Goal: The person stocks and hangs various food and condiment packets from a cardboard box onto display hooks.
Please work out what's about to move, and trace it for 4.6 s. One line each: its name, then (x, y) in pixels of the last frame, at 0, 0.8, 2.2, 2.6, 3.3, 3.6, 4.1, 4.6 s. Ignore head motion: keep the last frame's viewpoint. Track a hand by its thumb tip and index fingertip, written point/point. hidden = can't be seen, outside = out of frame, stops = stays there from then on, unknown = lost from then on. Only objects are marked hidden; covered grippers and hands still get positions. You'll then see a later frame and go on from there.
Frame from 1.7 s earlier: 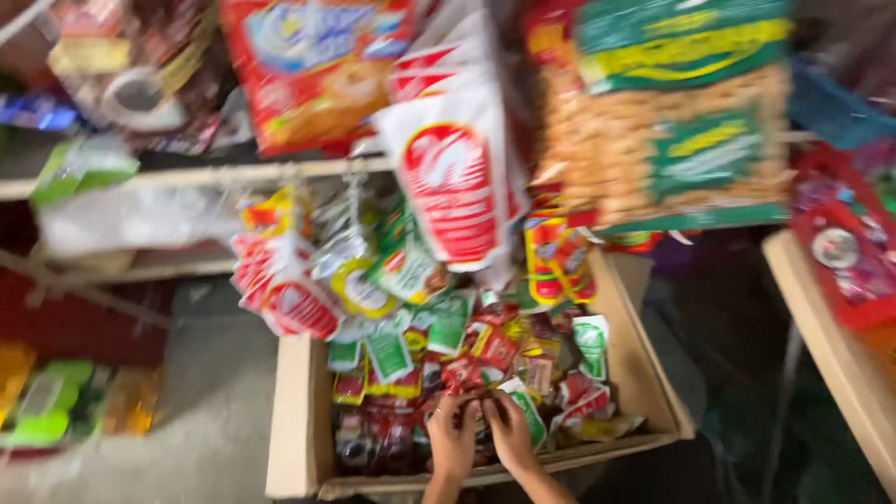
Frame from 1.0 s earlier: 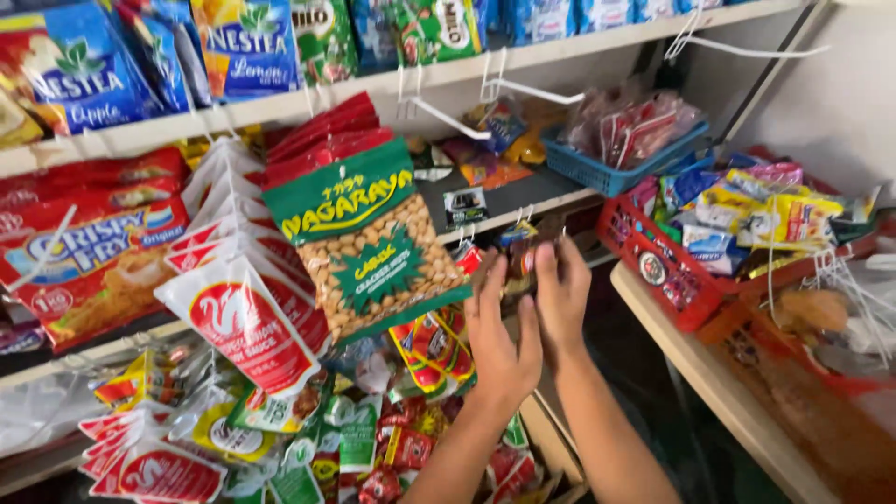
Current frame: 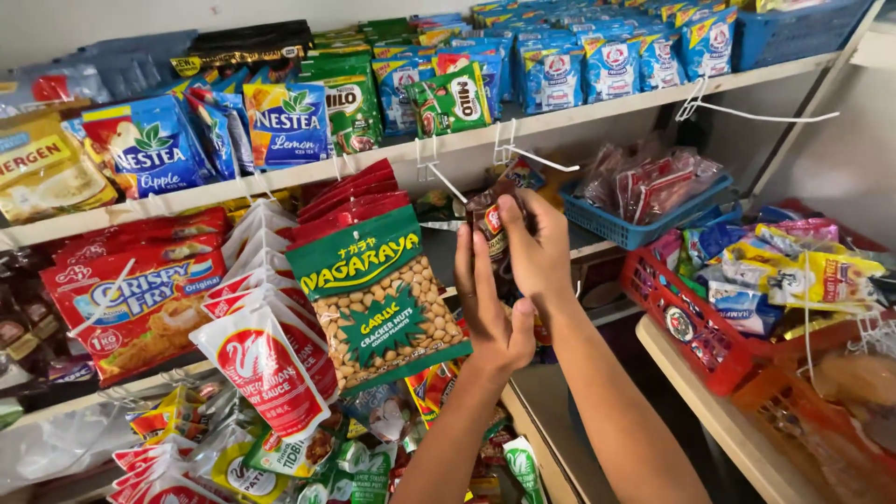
brown coffee sachet: (491, 228) (555, 211) (445, 180) (446, 177) hidden hidden hidden hidden
left hand: (523, 299)/(475, 239) (534, 295)/(487, 238) (453, 197)/(426, 179) (464, 192)/(436, 172) (448, 420)/(433, 387) outside outside outside
right hand: (503, 200)/(496, 202) (515, 202)/(506, 206) (453, 174)/(461, 169) (463, 173)/(469, 168) (446, 397)/(445, 382) outside outside outside

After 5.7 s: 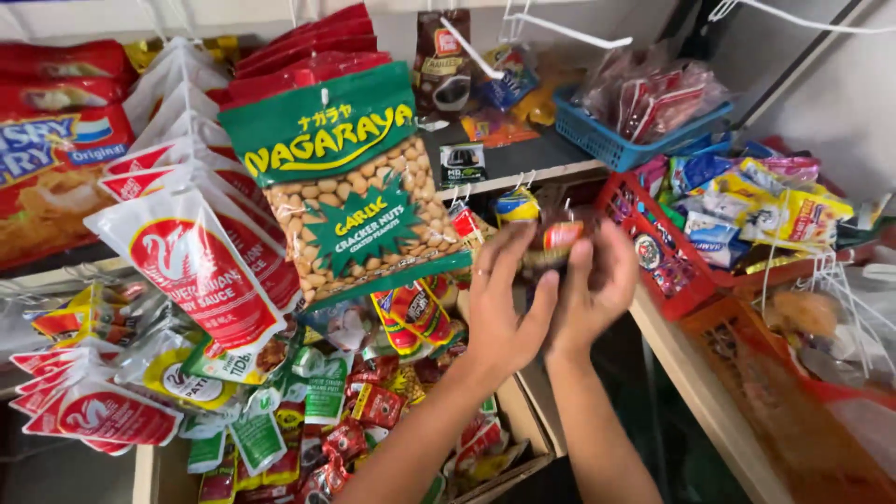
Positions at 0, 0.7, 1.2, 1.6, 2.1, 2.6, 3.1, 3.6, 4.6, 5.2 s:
brown coffee sachet: (556, 252) (531, 127) (523, 126) (516, 136) (519, 142) (526, 141) (510, 139) (446, 72) hidden hidden
left hand: (548, 277)/(531, 231) (542, 194)/(490, 112) (539, 203)/(488, 118) (541, 208)/(492, 126) (545, 215)/(493, 131) (553, 214)/(501, 125) (547, 212)/(504, 121) (470, 103)/(442, 57) (291, 493)/(289, 476) outside
right hand: (585, 248)/(607, 230) (540, 117)/(540, 83) (542, 121)/(537, 84) (539, 128)/(532, 88) (537, 132)/(537, 91) (543, 126)/(545, 85) (536, 121)/(535, 86) (464, 99)/(462, 44) outside/(287, 503) outside/(282, 499)

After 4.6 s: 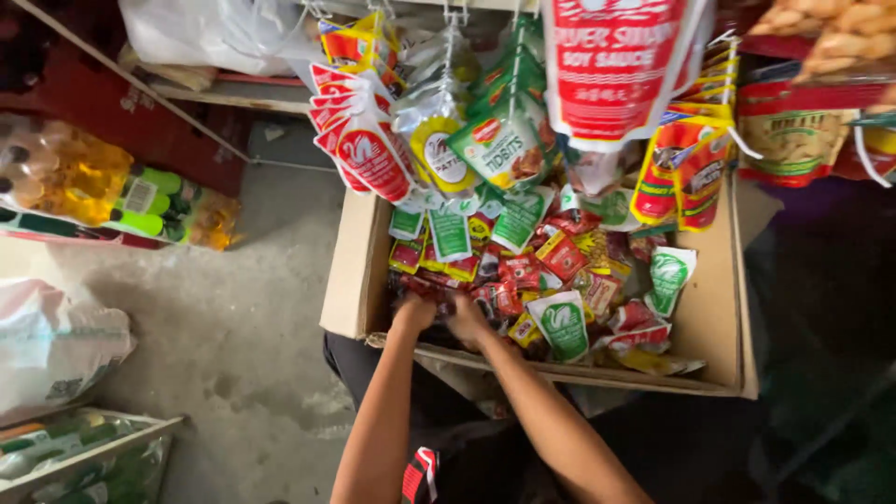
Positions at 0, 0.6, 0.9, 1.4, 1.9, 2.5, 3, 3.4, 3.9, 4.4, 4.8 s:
red coffee sachet: (437, 301) (425, 294) (483, 284) (760, 312) hidden hidden hidden outside outside hidden hidden
left hand: (443, 286)/(443, 271) (417, 287)/(410, 286) (472, 284)/(462, 270) (747, 320)/(757, 291) unknown
right hand: (442, 312)/(438, 291) (427, 306)/(429, 285) (494, 279)/(498, 263) (773, 309)/(805, 288) unknown

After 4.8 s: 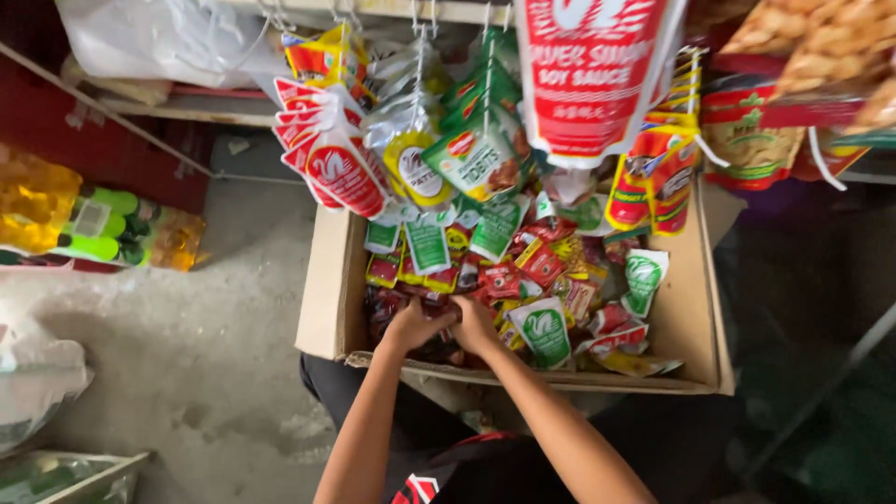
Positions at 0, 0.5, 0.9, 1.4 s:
red coffee sachet: hidden hidden (467, 330) (545, 316)
left hand: (457, 320)/(423, 298) (443, 335)/(443, 325) (472, 344)/(472, 328) (538, 320)/(537, 299)
right hand: (450, 320)/(447, 298) (448, 360)/(440, 317) (482, 325)/(483, 320) (562, 307)/(562, 296)

